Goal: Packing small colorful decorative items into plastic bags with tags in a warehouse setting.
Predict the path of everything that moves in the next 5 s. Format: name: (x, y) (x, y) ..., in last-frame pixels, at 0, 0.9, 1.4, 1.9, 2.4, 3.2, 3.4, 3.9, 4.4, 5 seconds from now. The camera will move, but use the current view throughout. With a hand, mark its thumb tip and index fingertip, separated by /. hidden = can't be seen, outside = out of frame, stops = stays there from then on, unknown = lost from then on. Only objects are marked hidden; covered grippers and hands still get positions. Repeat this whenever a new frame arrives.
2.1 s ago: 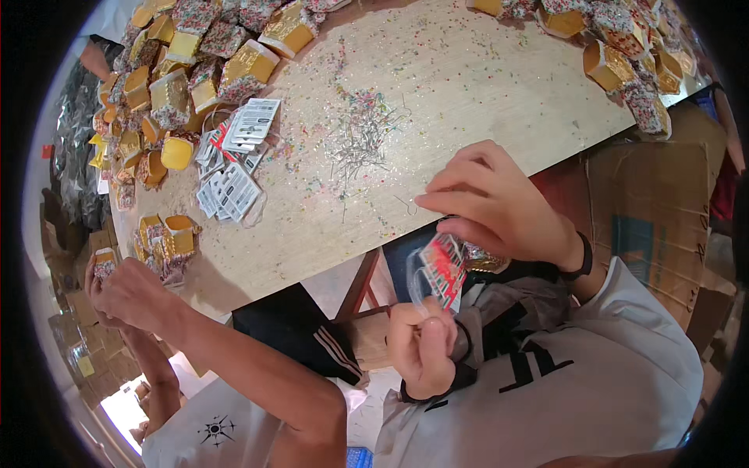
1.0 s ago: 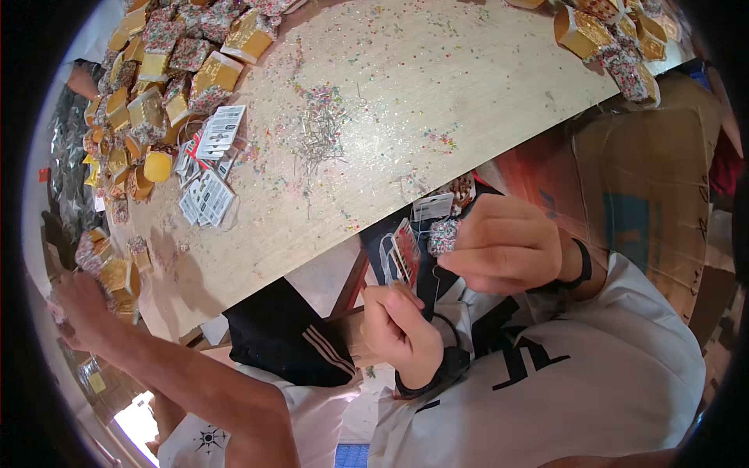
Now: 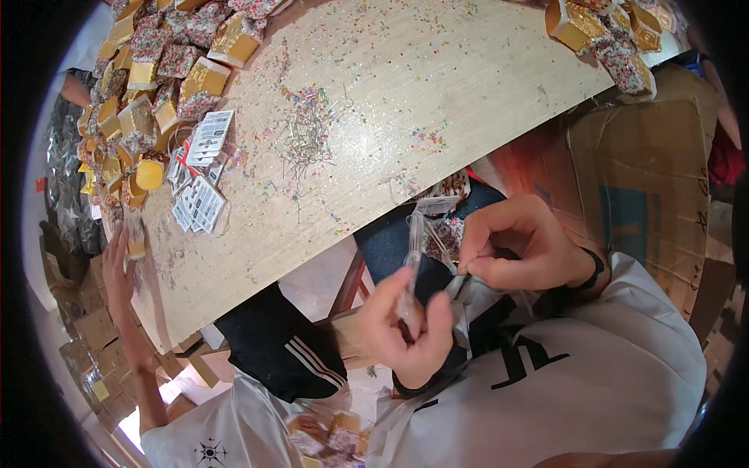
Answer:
bunch of red and white hang tags: (414, 252) (447, 255) (461, 256) (458, 268) (466, 218) (473, 189) (457, 201) (462, 198) stops
gold house ornament with sprinkle roof: (575, 25) (575, 25) (575, 25) (575, 25) (573, 26) (428, 138) (399, 174) (407, 231) (411, 238) (415, 237)
left hand: (418, 288)/(398, 281) (465, 305)/(455, 281) (465, 277)/(481, 277) (468, 281)/(471, 283) (457, 267)/(448, 253) (478, 223)/(394, 165) (437, 207)/(371, 175) (374, 243)/(403, 220) (373, 249)/(405, 224) (375, 250)/(389, 218)
right hand: (474, 271)/(473, 268) (492, 303)/(498, 299) (500, 279)/(501, 275) (496, 287)/(496, 279) (564, 74)/(574, 71) (503, 160)/(509, 159) (489, 200)/(495, 196) (500, 233)/(506, 227) (476, 253)/(489, 243) (480, 258)/(491, 245)

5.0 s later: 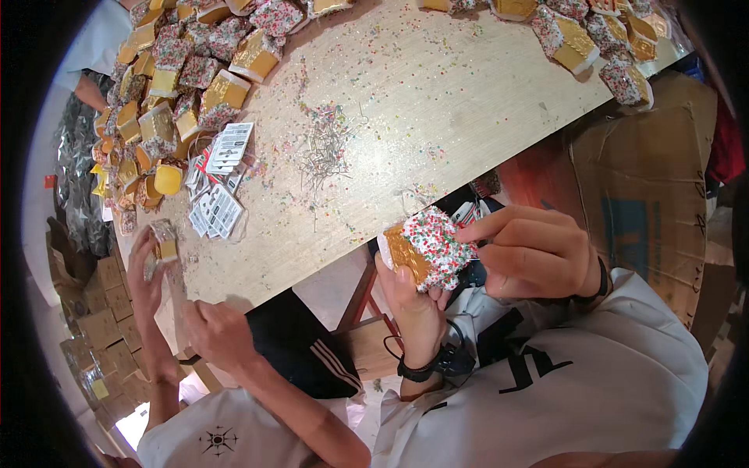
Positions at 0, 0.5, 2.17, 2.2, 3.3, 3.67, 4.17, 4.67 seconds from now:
bunch of red and white hang tags: (470, 214) (479, 210) (456, 252) (456, 252) (471, 271) (476, 277) (425, 253) (419, 245)
gold house ornament with sprinkle roof: (425, 248) (443, 246) hidden hidden hidden hidden hidden hidden
left hand: (388, 260)/(400, 231) (409, 259)/(408, 226) (447, 289)/(431, 282) (444, 291)/(428, 282) (504, 325)/(499, 323) (486, 319)/(486, 315) (420, 276)/(424, 273) (390, 266)/(396, 265)
right hand: (486, 265)/(496, 252) (497, 260)/(495, 238) (481, 305)/(463, 278) (480, 301)/(462, 277) (393, 231)/(365, 184) (402, 223)/(373, 180) (438, 214)/(417, 197) (441, 213)/(432, 209)

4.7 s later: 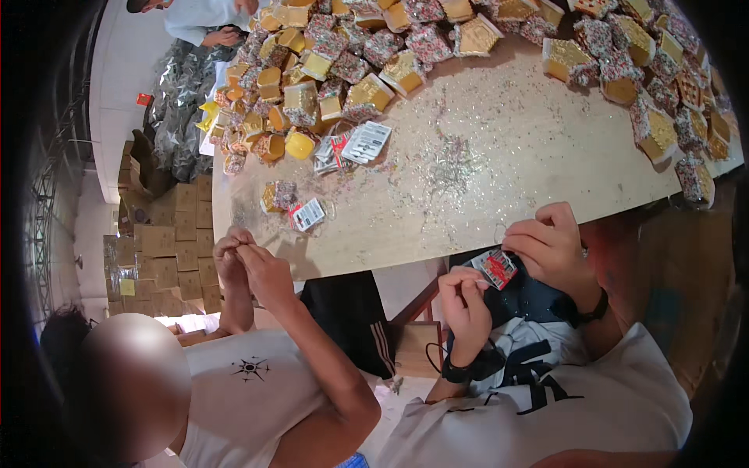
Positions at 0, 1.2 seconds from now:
left hand: (467, 277)/(472, 278) (485, 280)/(485, 280)
right hand: (520, 249)/(514, 244) (498, 295)/(500, 285)

